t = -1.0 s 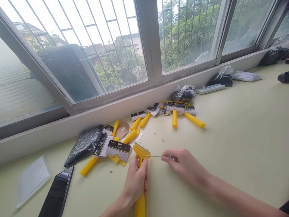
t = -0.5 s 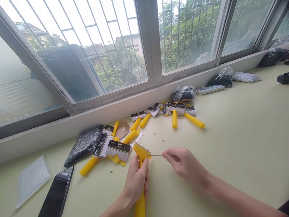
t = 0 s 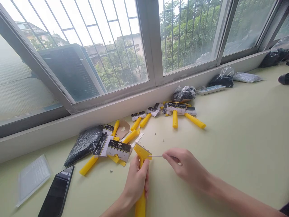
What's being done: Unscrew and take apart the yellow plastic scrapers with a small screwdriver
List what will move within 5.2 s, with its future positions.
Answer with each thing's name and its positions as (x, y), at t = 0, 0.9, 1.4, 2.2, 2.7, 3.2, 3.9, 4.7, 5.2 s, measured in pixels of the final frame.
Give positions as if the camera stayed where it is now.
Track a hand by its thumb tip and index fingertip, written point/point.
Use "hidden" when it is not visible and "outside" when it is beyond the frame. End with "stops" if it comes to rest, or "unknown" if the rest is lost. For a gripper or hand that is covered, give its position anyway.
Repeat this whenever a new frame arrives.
right hand: (165, 155)/(171, 166) (165, 155)/(169, 162) (166, 155)/(169, 162) (163, 157)/(170, 167) (164, 154)/(165, 163) (164, 157)/(159, 160) (166, 154)/(172, 167) (164, 152)/(165, 157) (165, 149)/(166, 155)

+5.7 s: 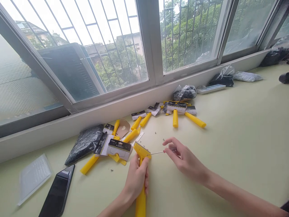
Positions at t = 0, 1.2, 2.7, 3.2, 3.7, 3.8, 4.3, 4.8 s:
right hand: (165, 148)/(165, 149) (164, 150)/(167, 155) (165, 150)/(161, 148) (164, 150)/(165, 158) (165, 150)/(164, 157) (164, 150)/(165, 158) (164, 150)/(167, 155) (166, 151)/(166, 154)

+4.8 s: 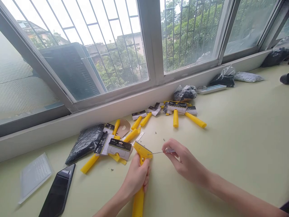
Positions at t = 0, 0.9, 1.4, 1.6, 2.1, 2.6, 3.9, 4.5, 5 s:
small screwdriver: (163, 152) (164, 154) (164, 153) (164, 153) (164, 153) (164, 154) (162, 151) (136, 131) (128, 133)
metal scraper blade: (144, 146) (143, 147) (142, 147) (143, 147) (142, 146) (143, 147) (143, 146) (129, 144) hidden
left hand: (150, 159)/(148, 157) (149, 158)/(147, 156) (150, 158)/(147, 156) (149, 159)/(147, 155) (149, 158)/(147, 156) (149, 159)/(147, 157) (151, 155)/(147, 148) (137, 147)/(135, 152) (137, 146)/(134, 158)
right hand: (166, 151)/(166, 154) (164, 150)/(174, 160) (166, 148)/(168, 157) (165, 150)/(165, 156) (166, 148)/(175, 158) (166, 149)/(173, 160) (164, 150)/(164, 153) (138, 132)/(140, 134) (129, 134)/(133, 137)

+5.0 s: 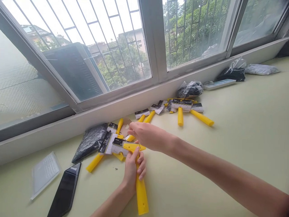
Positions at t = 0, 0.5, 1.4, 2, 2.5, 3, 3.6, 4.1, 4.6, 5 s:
yellow plastic scraper: (140, 176) (138, 175) (147, 180) (166, 168) (154, 177) (147, 173) (145, 172) (144, 169) (143, 173) (142, 172)
small screwdriver: (131, 132) (133, 130) (169, 150) (173, 143) (176, 144) (173, 147) (169, 149) (170, 150) (172, 147) (169, 153)
metal scraper blade: hidden hidden hidden (167, 148) (163, 138) (144, 137) (163, 146) stops
left hand: (140, 146)/(138, 157) (141, 145)/(137, 161) (152, 156)/(151, 153) (170, 182)/(170, 173) (157, 161)/(156, 156) (149, 153)/(149, 149) (147, 152)/(147, 150) (148, 152)/(148, 152) (147, 153)/(148, 155) (147, 154)/(145, 155)
right hand: (132, 133)/(136, 136) (139, 129)/(136, 132) (163, 141)/(169, 151) (173, 148)/(178, 153) (175, 139)/(176, 150) (172, 148)/(176, 155) (167, 152)/(174, 159) (168, 154)/(173, 158) (173, 151)/(170, 148) (170, 155)/(169, 155)

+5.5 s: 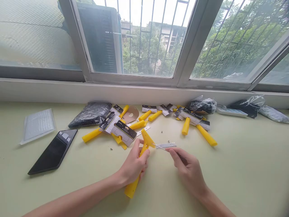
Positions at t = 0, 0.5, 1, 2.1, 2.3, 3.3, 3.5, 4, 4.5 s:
left hand: (151, 149)/(148, 148) (153, 148)/(150, 145) (156, 147)/(156, 151) (157, 148)/(153, 150) (156, 147)/(154, 148) (154, 148)/(154, 143) (155, 148)/(154, 143) (154, 148)/(153, 143) (156, 149)/(154, 147)
right hand: (170, 152)/(166, 153) (172, 148)/(168, 153) (173, 147)/(177, 160) (168, 150)/(172, 158) (167, 149)/(170, 154) (169, 148)/(167, 152) (169, 145)/(172, 158) (168, 146)/(170, 155) (167, 149)/(167, 153)

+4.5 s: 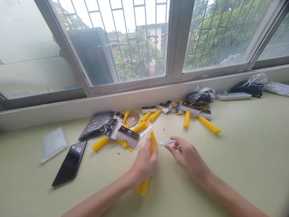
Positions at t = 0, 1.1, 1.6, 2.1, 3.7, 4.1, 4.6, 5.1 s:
yellow plastic scraper: (149, 163) (157, 172) (153, 169) (157, 172) (153, 171) (154, 173) (155, 171) (148, 161)
small screwdriver: (170, 146) (180, 154) (177, 151) (179, 150) (176, 150) (179, 148) (175, 146) (169, 144)
left hand: (158, 146)/(158, 144) (168, 167)/(159, 159) (161, 160)/(154, 152) (163, 165)/(158, 153) (160, 162)/(155, 150) (163, 166)/(157, 153) (162, 163)/(157, 151) (154, 152)/(152, 146)
right hand: (169, 144)/(171, 148) (175, 152)/(178, 155) (172, 153)/(176, 153) (181, 151)/(175, 150) (173, 151)/(175, 152) (179, 151)/(180, 152) (177, 148)/(176, 147) (176, 145)/(169, 148)

